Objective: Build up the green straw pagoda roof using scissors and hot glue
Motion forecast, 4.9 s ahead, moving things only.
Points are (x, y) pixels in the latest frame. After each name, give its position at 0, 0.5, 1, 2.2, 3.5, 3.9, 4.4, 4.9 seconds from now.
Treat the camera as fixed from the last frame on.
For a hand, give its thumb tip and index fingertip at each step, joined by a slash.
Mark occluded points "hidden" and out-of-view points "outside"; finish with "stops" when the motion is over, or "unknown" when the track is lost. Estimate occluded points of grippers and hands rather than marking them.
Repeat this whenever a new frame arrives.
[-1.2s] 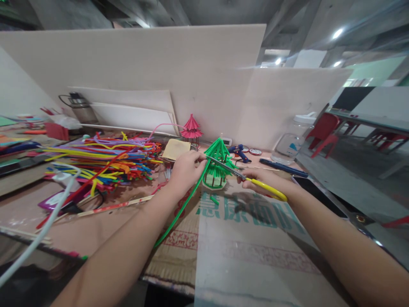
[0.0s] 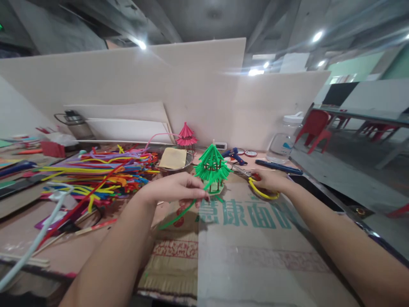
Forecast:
long green pipe cleaner: (185, 211) (226, 184) (244, 159) (253, 182) (256, 191) stops
blue hot glue gun: (235, 155) (235, 155) (235, 155) (235, 155) (235, 155) (233, 153) (248, 142) (238, 156)
left hand: (209, 197)/(204, 205) (235, 167)/(229, 175) (250, 150)/(242, 161) (218, 142)/(215, 145) (219, 145)/(218, 148) (214, 142)/(214, 146) (209, 142)/(209, 145) (210, 142)/(210, 145)

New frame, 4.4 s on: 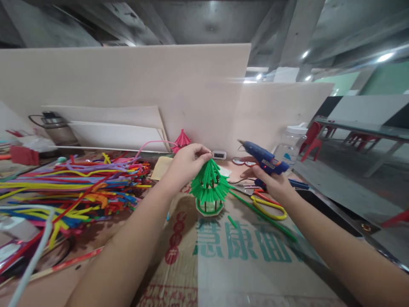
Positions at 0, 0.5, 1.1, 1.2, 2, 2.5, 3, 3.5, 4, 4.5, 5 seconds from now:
blue hot glue gun: (263, 159) (259, 182) (255, 185) (255, 185) (258, 187) (258, 188) (261, 187) (260, 186) (261, 183) (260, 176) (264, 175)
right hand: (252, 164)/(246, 163) (240, 186)/(238, 180) (236, 191)/(239, 184) (235, 191)/(240, 184) (236, 195)/(242, 185) (237, 195)/(242, 183) (238, 194)/(246, 187) (239, 190)/(243, 180) stops

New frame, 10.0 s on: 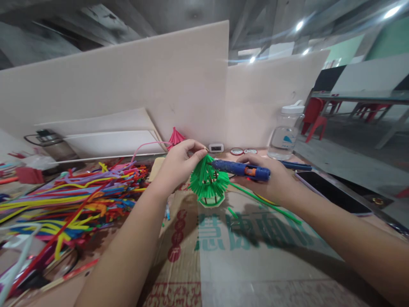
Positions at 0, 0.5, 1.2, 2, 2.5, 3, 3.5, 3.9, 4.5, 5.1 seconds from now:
long green pipe cleaner: (267, 205) (267, 205) (267, 205) (268, 205) hidden (251, 221) (250, 229) (251, 228) (248, 228) (242, 225)
blue hot glue gun: (243, 171) (247, 154) (236, 156) stops
right hand: (232, 179)/(235, 169) (241, 160)/(244, 158) (244, 166)/(244, 158) (235, 171)/(237, 174) (231, 167)/(234, 174) (220, 169)/(224, 178) (219, 179)/(225, 188) (219, 177)/(225, 185) (218, 180)/(221, 185) (216, 185)/(220, 191)

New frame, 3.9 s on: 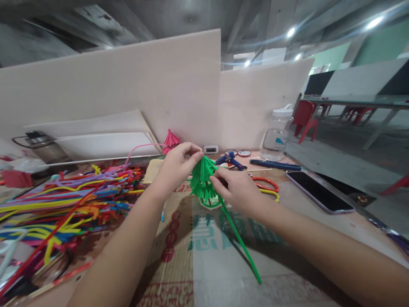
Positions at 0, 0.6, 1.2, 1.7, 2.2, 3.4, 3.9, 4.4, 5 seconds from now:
long green pipe cleaner: (232, 224) (231, 225) (226, 223) (225, 218) (225, 219) (228, 217) (227, 216) (225, 215) (223, 216)
left hand: (204, 153)/(203, 156) (203, 152)/(202, 155) (203, 153)/(202, 156) (202, 153)/(202, 156) (208, 161)/(204, 156) (209, 167)/(211, 153) (210, 166)/(210, 151) (209, 160)/(208, 153) (209, 159)/(209, 154)
right hand: (212, 178)/(217, 186) (211, 181)/(214, 186) (209, 186)/(213, 192) (210, 186)/(214, 190) (209, 186)/(214, 190) (215, 174)/(219, 175) (223, 168)/(217, 169) (222, 174)/(211, 173) (221, 172)/(216, 175)

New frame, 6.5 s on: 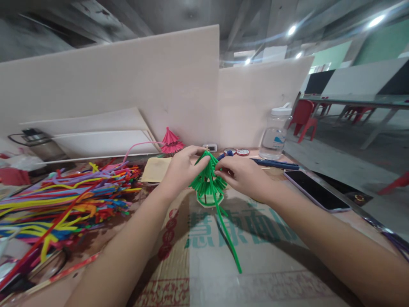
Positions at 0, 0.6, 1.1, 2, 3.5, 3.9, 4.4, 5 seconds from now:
left hand: (209, 157)/(209, 152) (201, 159)/(201, 156) (195, 157)/(196, 163) (191, 150)/(196, 148) (206, 177)/(219, 148) (209, 178)/(220, 148) (207, 178)/(219, 152) (214, 174)/(214, 147)
right hand: (217, 173)/(217, 173) (226, 159)/(224, 160) (234, 159)/(224, 158) (227, 169)/(226, 174) (228, 158)/(221, 151) (217, 172)/(214, 157) stops

